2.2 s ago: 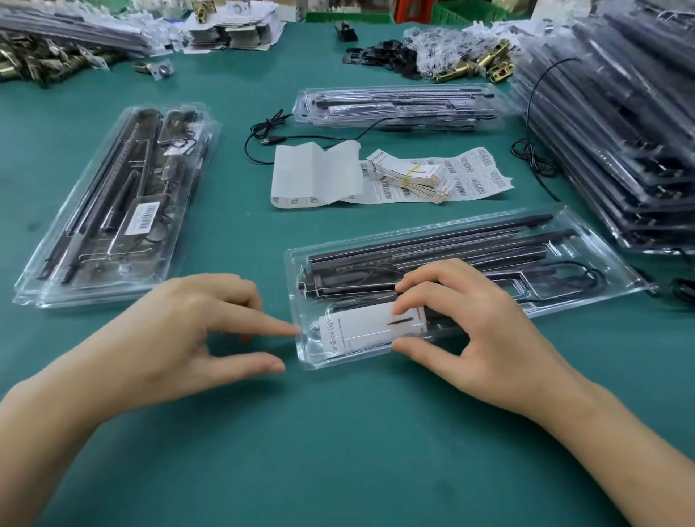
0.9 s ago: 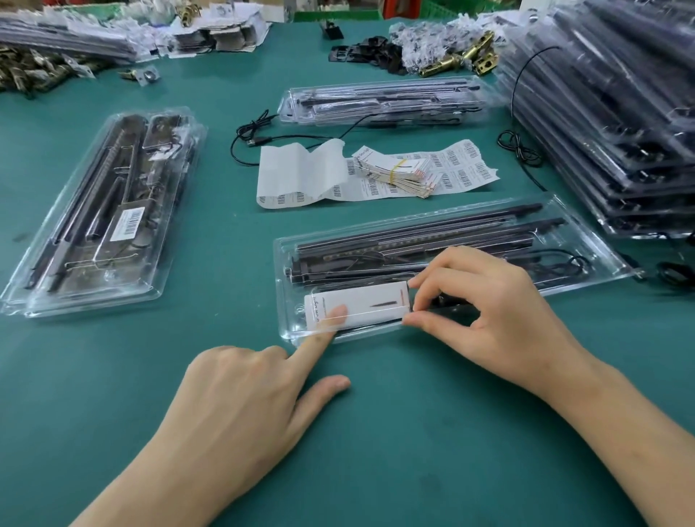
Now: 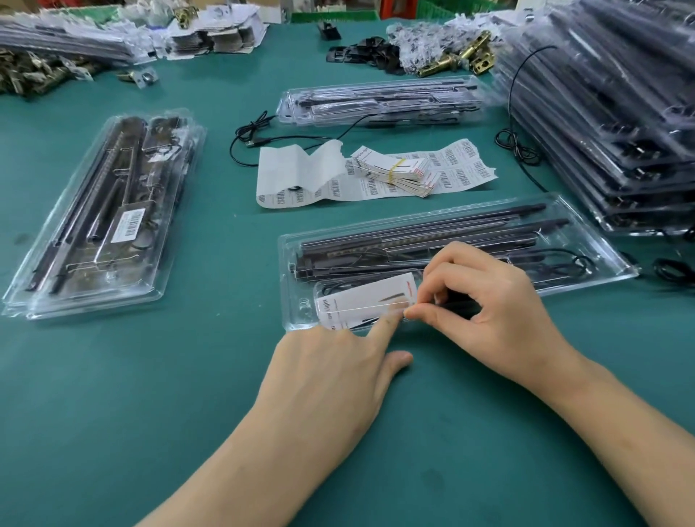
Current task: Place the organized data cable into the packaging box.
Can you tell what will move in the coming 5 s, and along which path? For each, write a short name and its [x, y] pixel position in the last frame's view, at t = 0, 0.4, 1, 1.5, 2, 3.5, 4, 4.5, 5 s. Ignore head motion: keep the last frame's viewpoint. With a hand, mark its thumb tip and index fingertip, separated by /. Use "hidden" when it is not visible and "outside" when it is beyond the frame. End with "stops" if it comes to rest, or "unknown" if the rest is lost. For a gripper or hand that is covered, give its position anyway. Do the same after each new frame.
clear blister pack with black lamp parts: [452, 264] [453, 265] [453, 264] [453, 264] [452, 260] [445, 315] [448, 315] [448, 324] [445, 325]
small white product card: [366, 301] [371, 300] [365, 298] [366, 302] [365, 299] [355, 275] [356, 273] [358, 280] [355, 282]
left hand: [406, 350]/[392, 309] [394, 353]/[406, 293] [322, 365]/[322, 337] [303, 340]/[300, 306] [299, 318]/[294, 308] [287, 276]/[289, 291] [280, 285]/[282, 299] [281, 293]/[278, 310] [289, 315]/[274, 314]
right hand: [408, 307]/[424, 307] [407, 310]/[428, 311] [405, 318]/[418, 310] [397, 321]/[384, 307] [389, 330]/[384, 299] [272, 252]/[303, 263] [275, 275]/[296, 275] [283, 297]/[287, 297] [282, 297]/[288, 298]

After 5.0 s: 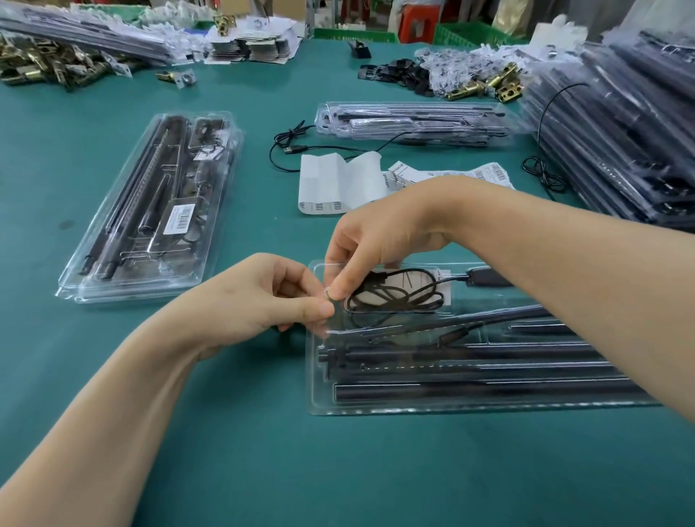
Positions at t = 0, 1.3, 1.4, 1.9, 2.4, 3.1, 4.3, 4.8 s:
clear blister pack with black lamp parts: [491, 337] [437, 325] [431, 330] [426, 330] [420, 335] stops
small white product card: [401, 290] [346, 277] [342, 281] [356, 287] [335, 287] stops
white barcode label sheet: [391, 183] [391, 183] [391, 183] [391, 183] [391, 183] [383, 182] [370, 184] [371, 187]
left hand: [343, 316]/[327, 315] [299, 263]/[279, 305] [290, 269]/[265, 300] [364, 292]/[358, 246] [340, 218]/[332, 167] [294, 191]/[295, 181] [297, 169]/[289, 184] [287, 178]/[280, 170]
right hand: [333, 299]/[337, 300] [493, 279]/[484, 263] [487, 286]/[482, 271] [473, 276]/[469, 269] [479, 269]/[469, 269] [386, 214]/[386, 208] [293, 168]/[298, 166] [295, 168]/[297, 169]

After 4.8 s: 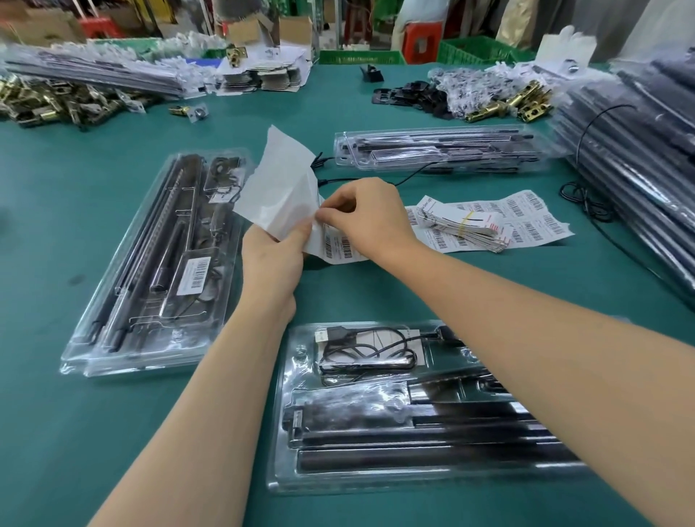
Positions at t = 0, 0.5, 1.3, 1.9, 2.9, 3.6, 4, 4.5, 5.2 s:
left hand: [310, 221]/[302, 212] [312, 219]/[305, 205] [318, 221]/[311, 207] [312, 224]/[307, 209] [305, 224]/[304, 211] [310, 218]/[314, 216] [314, 220]/[305, 202] [309, 225]/[307, 213] [306, 223]/[291, 196]

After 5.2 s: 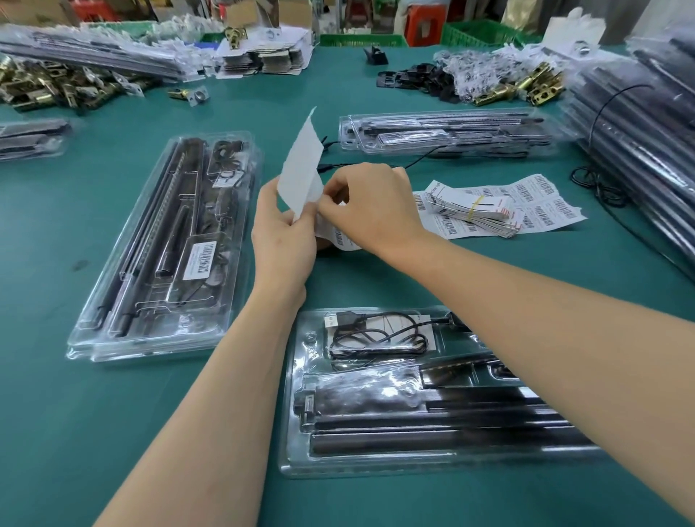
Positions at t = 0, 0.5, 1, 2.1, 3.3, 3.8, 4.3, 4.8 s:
white barcode label sheet: [413, 212] [413, 212] [413, 212] [438, 211] stops
small barcode sticker: hidden hidden hidden [549, 297] [597, 310] [587, 321] [584, 322] [602, 322]
left hand: [312, 207]/[297, 180] [313, 204]/[296, 177] [309, 207]/[297, 182] [443, 151]/[405, 103] [591, 296]/[571, 315] [580, 311]/[549, 327] [569, 311]/[530, 321] [597, 347]/[601, 322]
right hand: [323, 191]/[326, 198] [326, 189]/[326, 193] [320, 194]/[327, 197] [601, 284]/[609, 293] [623, 284]/[629, 311] [601, 306]/[610, 321] [602, 313]/[611, 326] [624, 328]/[616, 321]

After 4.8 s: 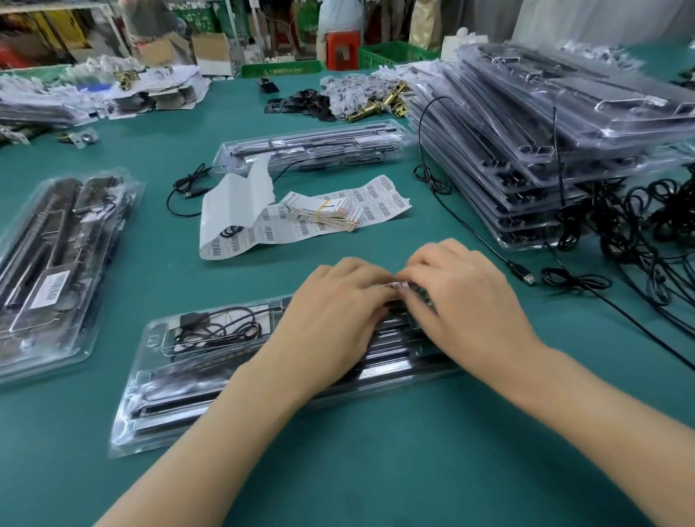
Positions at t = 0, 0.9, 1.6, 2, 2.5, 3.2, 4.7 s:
clear blister pack with black lamp parts: [309, 355] [310, 357] [303, 357] [308, 354] [326, 357] [327, 334] [26, 255]
small white product card: [221, 327] [233, 325] [227, 327] [228, 327] [227, 328] [230, 296] [77, 175]
small barcode sticker: [393, 286] [386, 292] [389, 290] [390, 288] hidden hidden [51, 264]
left hand: [386, 306]/[397, 287] [215, 335]/[225, 304] [170, 362]/[191, 316] [169, 358]/[185, 312] [173, 358]/[183, 295] [140, 308]/[164, 316] outside
right hand: [406, 288]/[406, 283] [419, 323]/[407, 294] [308, 311]/[312, 288] [219, 343]/[255, 302] [220, 345]/[260, 294] [224, 313]/[235, 279] [51, 257]/[70, 280]

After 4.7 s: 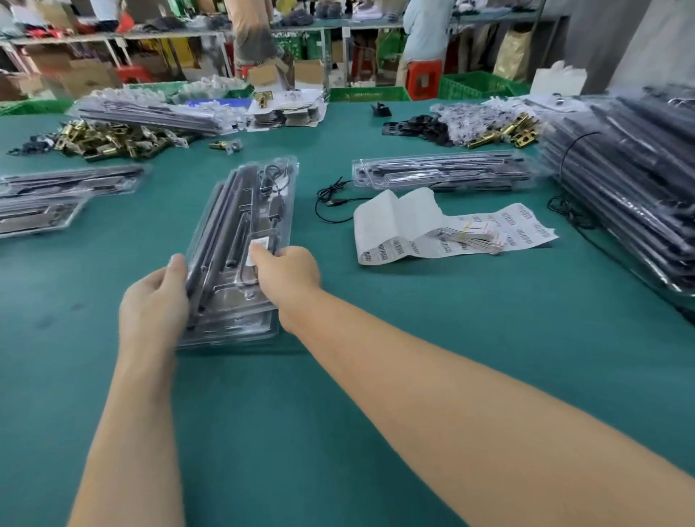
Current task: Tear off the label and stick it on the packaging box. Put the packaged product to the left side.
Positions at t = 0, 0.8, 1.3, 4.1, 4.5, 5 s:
small white product card: [276, 179] [272, 188] [274, 188] hidden [305, 195] [305, 195]
small barcode sticker: [257, 251] [248, 262] [245, 261] hidden [263, 270] [263, 270]
clear blister pack with black lamp parts: [665, 130] [665, 130] [665, 130] [601, 173] [592, 235] [576, 287]
black USB cable: hidden hidden hidden [477, 312] [462, 329] [396, 359]
left hand: [179, 258]/[199, 280] [181, 257]/[179, 254] [192, 260]/[174, 252] [387, 174]/[387, 177] [485, 370]/[469, 291] [368, 385]/[393, 354]
right hand: [258, 246]/[278, 267] [250, 260]/[287, 238] [349, 272]/[358, 242] outside/[640, 168] [628, 256]/[631, 278] [576, 311]/[565, 310]

